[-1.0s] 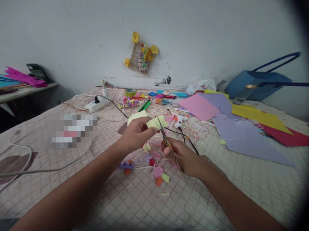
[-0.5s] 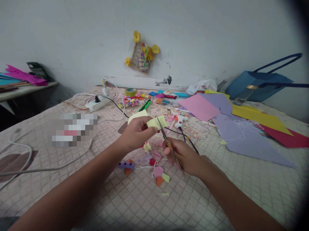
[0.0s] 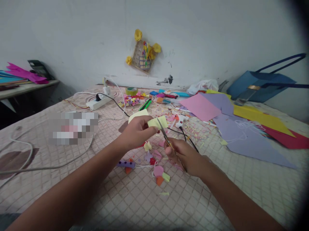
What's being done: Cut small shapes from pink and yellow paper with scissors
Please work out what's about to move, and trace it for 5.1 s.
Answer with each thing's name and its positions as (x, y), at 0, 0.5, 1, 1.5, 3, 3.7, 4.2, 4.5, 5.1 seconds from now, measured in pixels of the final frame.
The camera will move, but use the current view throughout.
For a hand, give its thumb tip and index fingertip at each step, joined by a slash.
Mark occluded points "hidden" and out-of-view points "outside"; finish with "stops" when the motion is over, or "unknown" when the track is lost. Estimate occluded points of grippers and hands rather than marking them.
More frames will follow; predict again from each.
gold-handled scissors: (168, 140) (168, 141) (167, 141) (167, 141) (166, 139) (174, 134) (188, 130) (185, 132) (185, 134)
small pale yellow paper piece: (156, 123) (156, 124) (155, 125) (154, 126) (152, 126) (160, 139) (169, 135) (167, 135) (165, 137)
left hand: (158, 129)/(158, 131) (157, 130)/(157, 131) (156, 131)/(157, 133) (155, 131)/(156, 134) (155, 132)/(154, 134) (160, 145)/(159, 147) (175, 143)/(169, 143) (173, 140)/(170, 142) (168, 138)/(167, 146)
right hand: (165, 147)/(169, 155) (164, 148)/(171, 156) (164, 149)/(171, 157) (163, 150)/(171, 157) (164, 150)/(172, 156) (163, 148)/(169, 150) (172, 140)/(176, 145) (168, 142)/(175, 146) (164, 149)/(173, 150)

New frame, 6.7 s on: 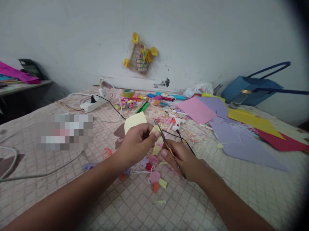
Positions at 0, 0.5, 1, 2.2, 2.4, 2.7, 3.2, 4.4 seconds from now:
gold-handled scissors: (167, 144) (167, 144) (167, 144) (167, 145) (170, 140) (176, 135) (176, 135) (172, 138)
small pale yellow paper piece: (155, 131) (156, 132) (156, 132) (155, 130) (156, 131) (162, 140) (163, 141) (156, 127)
left hand: (159, 133)/(154, 141) (161, 134)/(156, 141) (160, 133)/(155, 141) (159, 132)/(154, 139) (160, 133)/(154, 141) (164, 142)/(159, 149) (166, 145)/(159, 150) (159, 131)/(155, 136)
right hand: (162, 152)/(166, 157) (160, 152)/(167, 157) (158, 152)/(165, 157) (158, 151)/(169, 158) (161, 147)/(168, 155) (164, 149)/(168, 152) (163, 149)/(169, 151) (165, 145)/(166, 153)

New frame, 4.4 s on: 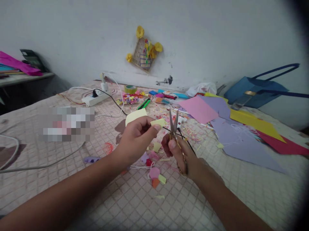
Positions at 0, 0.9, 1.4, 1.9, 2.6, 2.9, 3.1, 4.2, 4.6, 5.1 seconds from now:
gold-handled scissors: (174, 135) (168, 142) (168, 141) (167, 140) (167, 138) (167, 140) (167, 140) (167, 139) (167, 140) (169, 144)
small pale yellow paper piece: (159, 123) (159, 126) (159, 126) (158, 127) (158, 126) (157, 125) (158, 127) (158, 128) (159, 128) (159, 136)
left hand: (162, 127)/(158, 132) (163, 130)/(159, 135) (163, 130)/(159, 135) (162, 130)/(158, 136) (161, 128)/(157, 134) (161, 129)/(156, 135) (162, 131)/(157, 137) (161, 131)/(157, 137) (161, 131)/(157, 137) (160, 141)/(155, 143)
right hand: (167, 141)/(167, 150) (164, 148)/(167, 155) (165, 149)/(165, 155) (163, 149)/(164, 155) (162, 147)/(169, 155) (166, 149)/(168, 157) (165, 148)/(169, 156) (164, 149)/(168, 157) (162, 149)/(168, 156) (167, 154)/(175, 160)

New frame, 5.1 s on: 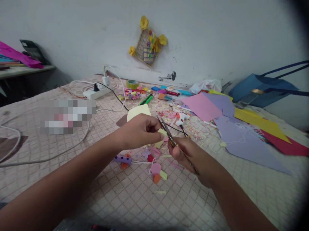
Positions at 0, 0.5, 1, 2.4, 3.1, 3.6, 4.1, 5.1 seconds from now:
right hand: (171, 150)/(177, 157) (167, 152)/(178, 158) (165, 153)/(177, 159) (166, 150)/(180, 159) (164, 154)/(177, 159) (164, 153)/(176, 161) (165, 151)/(178, 160) (168, 156)/(180, 162)

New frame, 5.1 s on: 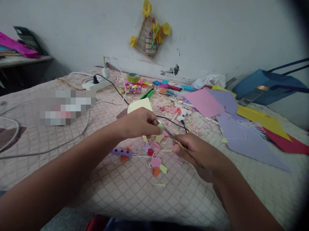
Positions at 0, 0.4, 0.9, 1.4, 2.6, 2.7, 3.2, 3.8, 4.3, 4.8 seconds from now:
gold-handled scissors: (174, 139) (174, 140) (173, 140) (173, 139) (186, 123) (187, 123) (188, 123) (186, 122) (195, 119) (194, 118)
small pale yellow paper piece: (161, 127) (161, 128) (161, 129) (161, 129) (170, 125) (171, 124) (169, 126) (170, 127) (176, 125) (176, 124)
left hand: (161, 133)/(155, 137) (161, 134)/(156, 137) (160, 134)/(155, 138) (160, 134)/(155, 137) (177, 129)/(173, 125) (178, 128)/(173, 126) (173, 130)/(170, 130) (174, 130)/(172, 130) (166, 137)/(169, 135) (165, 139)/(164, 141)
right hand: (169, 150)/(180, 156) (168, 151)/(180, 156) (168, 150)/(183, 156) (167, 150)/(182, 156) (170, 133)/(174, 137) (171, 133)/(175, 137) (172, 130)/(174, 135) (173, 130)/(174, 137) (179, 125)/(181, 129) (179, 124)/(182, 127)

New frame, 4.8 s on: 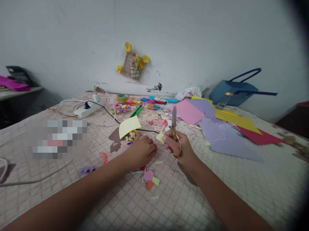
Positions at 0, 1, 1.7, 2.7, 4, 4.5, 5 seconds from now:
gold-handled scissors: (173, 130) (173, 131) (173, 131) (176, 132) (169, 135) (165, 138) (166, 140)
small pink paper piece: (147, 160) (147, 160) hidden hidden (155, 144) (155, 140) (156, 144)
left hand: (155, 151)/(155, 154) (148, 149)/(155, 149) (151, 152)/(153, 153) (156, 150)/(160, 148) (159, 148)/(155, 149) (159, 147)/(156, 138) (161, 150)/(158, 142)
right hand: (162, 137)/(166, 139) (162, 137)/(166, 140) (164, 138)/(167, 141) (165, 139)/(168, 143) (160, 142)/(164, 145) (158, 149)/(161, 150) (160, 149)/(165, 151)

